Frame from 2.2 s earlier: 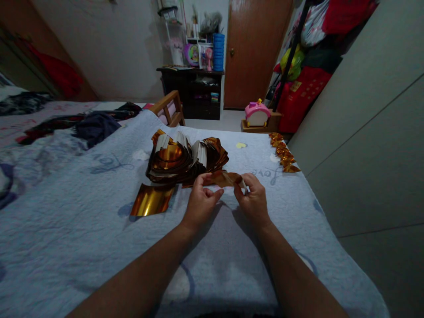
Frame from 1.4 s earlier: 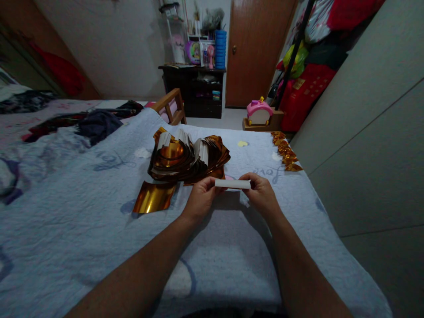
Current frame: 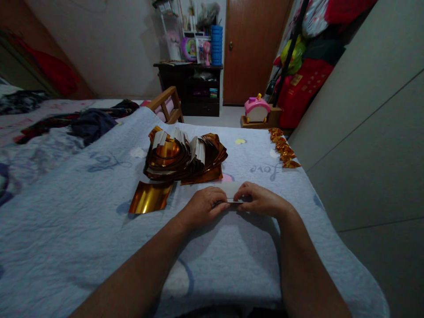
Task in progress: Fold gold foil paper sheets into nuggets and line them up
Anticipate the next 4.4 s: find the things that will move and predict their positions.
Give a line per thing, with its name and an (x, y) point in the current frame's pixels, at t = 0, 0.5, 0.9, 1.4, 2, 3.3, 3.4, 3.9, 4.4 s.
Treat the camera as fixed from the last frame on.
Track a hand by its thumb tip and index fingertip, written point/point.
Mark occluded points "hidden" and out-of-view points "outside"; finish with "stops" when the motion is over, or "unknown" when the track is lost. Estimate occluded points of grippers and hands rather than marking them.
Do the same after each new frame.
left hand: (228, 206)/(229, 209) (227, 203)/(229, 206) (223, 198)/(227, 200) (222, 198)/(225, 199) (221, 197)/(223, 199) (220, 197)/(222, 200) (220, 197)/(222, 200) (220, 196)/(221, 198) (224, 190)/(224, 185)
right hand: (241, 207)/(235, 204) (243, 196)/(242, 202) (244, 195)/(242, 199) (241, 195)/(240, 194) (243, 195)/(239, 191) (240, 197)/(243, 198) (241, 197)/(243, 198) (241, 196)/(241, 197) (238, 193)/(234, 190)

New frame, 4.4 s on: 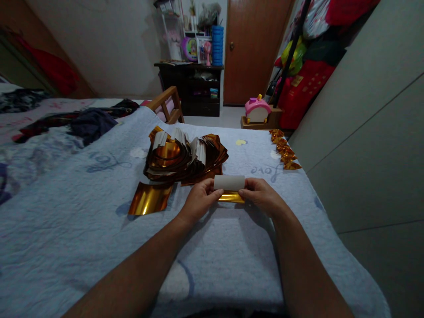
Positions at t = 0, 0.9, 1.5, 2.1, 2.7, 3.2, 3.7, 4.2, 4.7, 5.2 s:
gold foil paper sheet with white back: (229, 189) (230, 187) (227, 185) (223, 181) (224, 181) (225, 181) (226, 186) (225, 190) stops
left hand: (224, 191)/(224, 186) (223, 188)/(223, 191) (221, 185)/(219, 191) (219, 181)/(218, 184) (220, 182)/(218, 188) (221, 183)/(220, 187) (221, 189)/(220, 192) (218, 193)/(216, 196) (217, 194)/(223, 195) (222, 200)/(222, 197)
right hand: (239, 194)/(234, 191) (238, 193)/(233, 190) (234, 189)/(231, 191) (229, 189)/(228, 188) (232, 185)/(233, 191) (233, 185)/(232, 191) (236, 189)/(235, 195) (236, 192)/(236, 195) (235, 191)/(231, 194) (230, 195)/(231, 194)

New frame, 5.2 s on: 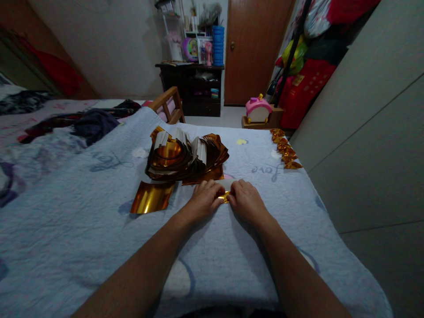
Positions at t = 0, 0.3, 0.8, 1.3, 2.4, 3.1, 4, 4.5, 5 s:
gold foil paper sheet with white back: (225, 191) (225, 191) (226, 191) (226, 190) (227, 189) (228, 194) (226, 203) (222, 205) (226, 204)
right hand: (230, 194)/(232, 193) (222, 196)/(230, 192) (235, 197)/(240, 187) (246, 194)/(246, 186) (232, 194)/(232, 197) (238, 196)/(234, 194) (233, 209)/(228, 207) (230, 209)/(227, 207) (233, 196)/(235, 189)

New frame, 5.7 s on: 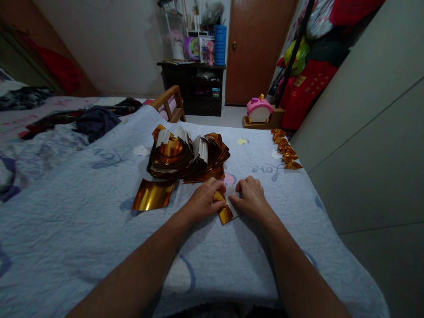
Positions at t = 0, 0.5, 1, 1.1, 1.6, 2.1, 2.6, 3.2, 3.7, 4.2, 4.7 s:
gold foil paper sheet with white back: (227, 207) (228, 200) (226, 196) stops
left hand: (223, 202)/(225, 193) (224, 196)/(228, 198) (222, 189)/(227, 186) (222, 187)/(226, 184) (220, 191)/(225, 187) (222, 206)/(225, 200) (228, 201)/(224, 205) (226, 202)/(223, 205) (224, 198)/(222, 204) stops
right hand: (232, 195)/(236, 191) (235, 188)/(235, 191) (226, 211)/(225, 203) (226, 215)/(223, 199) (232, 202)/(227, 206) (232, 202)/(228, 207) (231, 200)/(232, 206) (234, 203)/(233, 208) (232, 199)/(233, 204) (232, 198)/(233, 205) (231, 196)/(233, 203)

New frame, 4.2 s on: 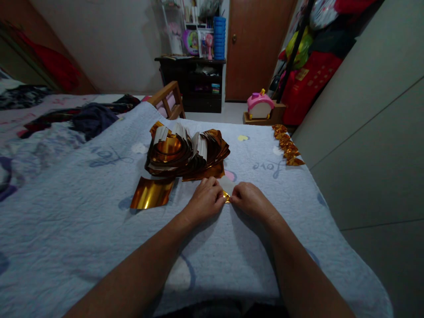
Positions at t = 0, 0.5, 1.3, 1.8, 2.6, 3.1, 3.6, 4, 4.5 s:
gold foil paper sheet with white back: (227, 190) (227, 190) (227, 190) (227, 189) (227, 190) (227, 190) (227, 189) (229, 181) (230, 195)
left hand: (223, 196)/(221, 201) (225, 195)/(222, 200) (224, 197)/(222, 197) (225, 199)/(223, 196) (222, 199)/(223, 197) (222, 199)/(227, 183) (223, 200)/(229, 168) (230, 190)/(222, 171) (227, 186)/(229, 187)
right hand: (232, 196)/(233, 202) (232, 193)/(234, 200) (231, 193)/(233, 198) (228, 196)/(233, 197) (236, 198)/(235, 175) (231, 194)/(233, 171) (228, 199)/(225, 170) (226, 190)/(230, 170) (234, 176)/(233, 179)

